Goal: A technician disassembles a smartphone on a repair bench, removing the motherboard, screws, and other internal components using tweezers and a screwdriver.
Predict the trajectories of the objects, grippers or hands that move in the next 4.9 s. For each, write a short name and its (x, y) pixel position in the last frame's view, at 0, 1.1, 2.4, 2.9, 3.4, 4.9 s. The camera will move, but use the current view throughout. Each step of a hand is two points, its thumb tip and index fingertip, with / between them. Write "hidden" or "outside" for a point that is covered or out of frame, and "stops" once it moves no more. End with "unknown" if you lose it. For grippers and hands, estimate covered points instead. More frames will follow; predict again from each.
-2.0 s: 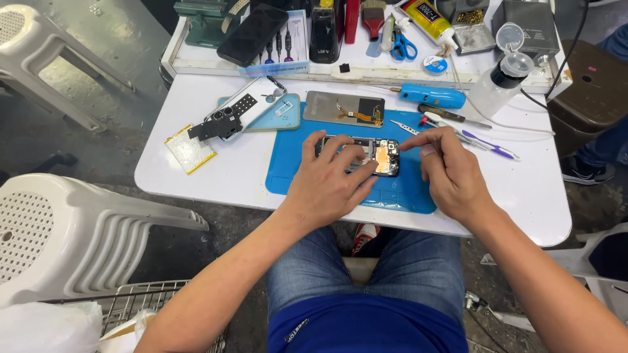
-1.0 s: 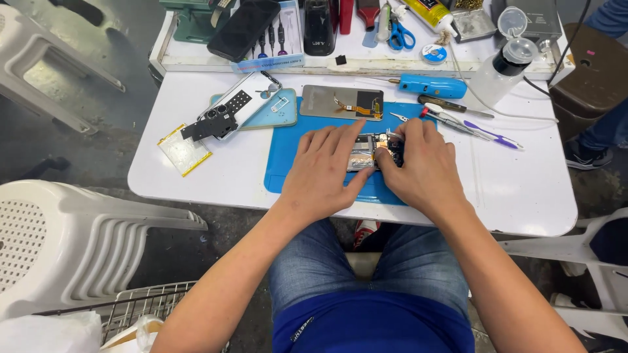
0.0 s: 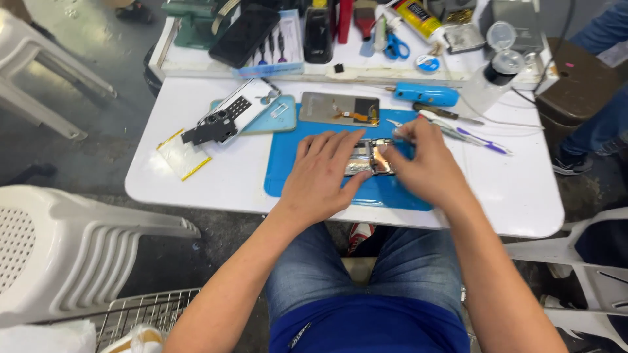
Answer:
opened black phone chassis: (355, 157) (352, 156) (354, 155) (352, 156) (356, 156) (262, 165)
phone display panel with orange flex cable: (339, 109) (339, 109) (339, 109) (339, 109) (339, 109) (352, 120)
left hand: (365, 172)/(363, 130) (380, 173)/(392, 170) (383, 186)/(384, 157) (382, 185)/(385, 163) (371, 174)/(372, 146) (357, 136)/(364, 102)
right hand: (390, 145)/(400, 137) (427, 160)/(422, 153) (425, 165)/(421, 154) (426, 166)/(421, 155) (424, 169)/(419, 159) (438, 164)/(428, 154)

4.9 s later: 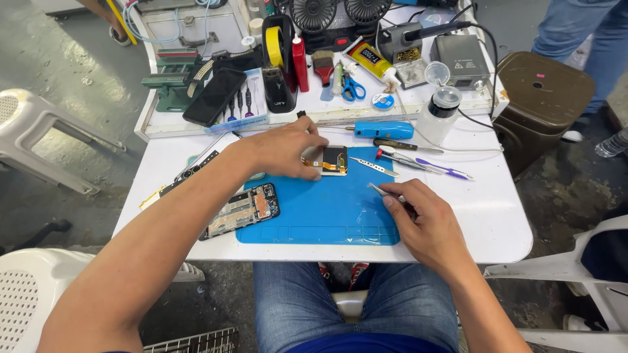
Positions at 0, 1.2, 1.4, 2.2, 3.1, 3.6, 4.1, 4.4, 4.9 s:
phone display panel with orange flex cable: (316, 160) (334, 199) stops
curved metal tweezers: (391, 196) (411, 180) (411, 179) (393, 188) stops
left hand: (318, 176)/(324, 143) (348, 142)/(343, 145) (320, 151)/(315, 160) (374, 230)/(367, 204) (376, 230)/(366, 204) (375, 228)/(365, 204) stops
right hand: (388, 197)/(381, 188) (417, 185)/(413, 174) (416, 185)/(412, 176) (394, 190)/(386, 184) (391, 191)/(383, 184) (394, 191)/(386, 184) stops

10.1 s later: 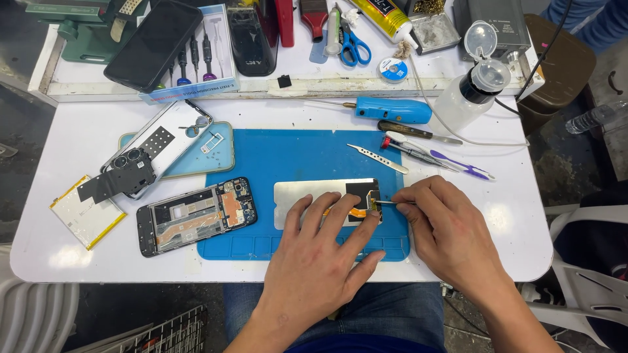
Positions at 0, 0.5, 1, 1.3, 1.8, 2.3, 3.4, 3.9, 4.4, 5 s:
curved metal tweezers: (398, 204) (399, 200) (397, 200) (397, 202) (400, 200) (444, 196) (407, 174) (408, 175) (406, 171) (409, 178)
left hand: (381, 253)/(374, 217) (381, 253)/(374, 216) (382, 254)/(375, 216) (382, 254)/(375, 216) (382, 252)/(375, 216) (381, 256)/(365, 222) (375, 253)/(358, 226) stops
right hand: (405, 205)/(397, 198) (401, 205)/(393, 194) (403, 202)/(396, 199) (403, 203)/(396, 200) (405, 202)/(399, 196) (417, 201)/(415, 179) (398, 179)/(391, 174) (392, 186)/(388, 182) (392, 180)/(389, 182) (396, 187)/(393, 187)

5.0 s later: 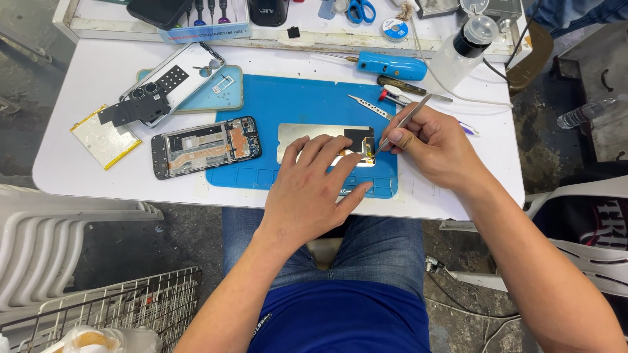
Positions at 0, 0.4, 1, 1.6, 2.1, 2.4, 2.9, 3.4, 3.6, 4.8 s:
phone display panel with orange flex cable: (326, 145) (326, 145) (326, 145) (326, 145) (326, 145) (326, 145) (326, 145) (332, 147) (331, 148) (332, 134)
curved metal tweezers: (403, 124) (405, 124) (415, 238) (372, 263) (355, 270) (356, 273) (453, 246) (392, 45) (377, 44) (369, 99)
left hand: (369, 183)/(355, 159) (370, 183)/(356, 159) (384, 264)/(379, 253) (277, 266)/(284, 259) (215, 297)/(205, 304) (206, 288)/(205, 295) (263, 245)/(260, 230) (317, 170)/(331, 120) (320, 167)/(329, 117) (323, 113)/(324, 112)
right hand: (391, 132)/(389, 133) (393, 133)/(390, 137) (404, 242)/(396, 244) (370, 261)/(358, 262) (354, 271)/(341, 270) (356, 271)/(342, 270) (480, 273)/(438, 240) (387, 55)/(378, 48) (370, 54)/(361, 49) (363, 110)/(358, 110)

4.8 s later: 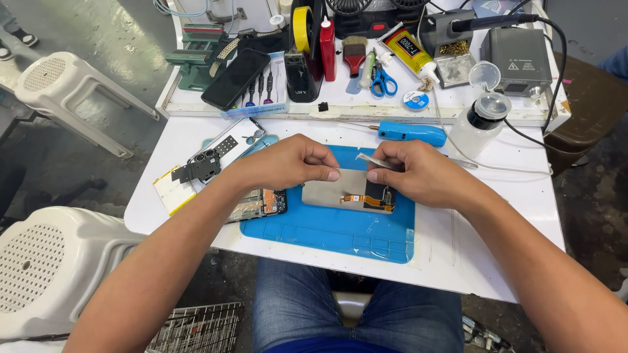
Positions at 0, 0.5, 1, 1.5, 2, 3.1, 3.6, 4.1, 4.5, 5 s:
opened black phone chassis: (253, 204) (253, 204) (253, 204) (253, 204) (253, 204) (253, 204) (253, 204) (253, 204) (236, 204) (226, 203)
phone display panel with orange flex cable: (348, 191) (355, 185) (360, 191) (355, 202) (356, 196) (356, 192) (355, 191) (346, 193) stops
curved metal tweezers: (380, 163) (387, 154) (385, 156) (382, 163) (385, 158) (386, 158) (384, 156) (394, 146) (396, 149) (385, 159)
left hand: (336, 175)/(340, 172) (341, 195)/(343, 162) (337, 217)/(349, 166) (330, 183)/(335, 187) (331, 176)/(324, 181) (333, 176)/(331, 162) (327, 212)/(341, 166) (297, 193)/(303, 157) (252, 221)/(250, 179) (295, 212)/(297, 179)
right hand: (373, 173)/(371, 171) (378, 165)/(371, 167) (369, 169)/(362, 170) (366, 181)/(358, 185) (372, 173)/(363, 179) (371, 172)/(363, 176) (368, 171)/(362, 170) (382, 147)/(379, 146) (390, 156)/(390, 153) (385, 167)/(390, 158)

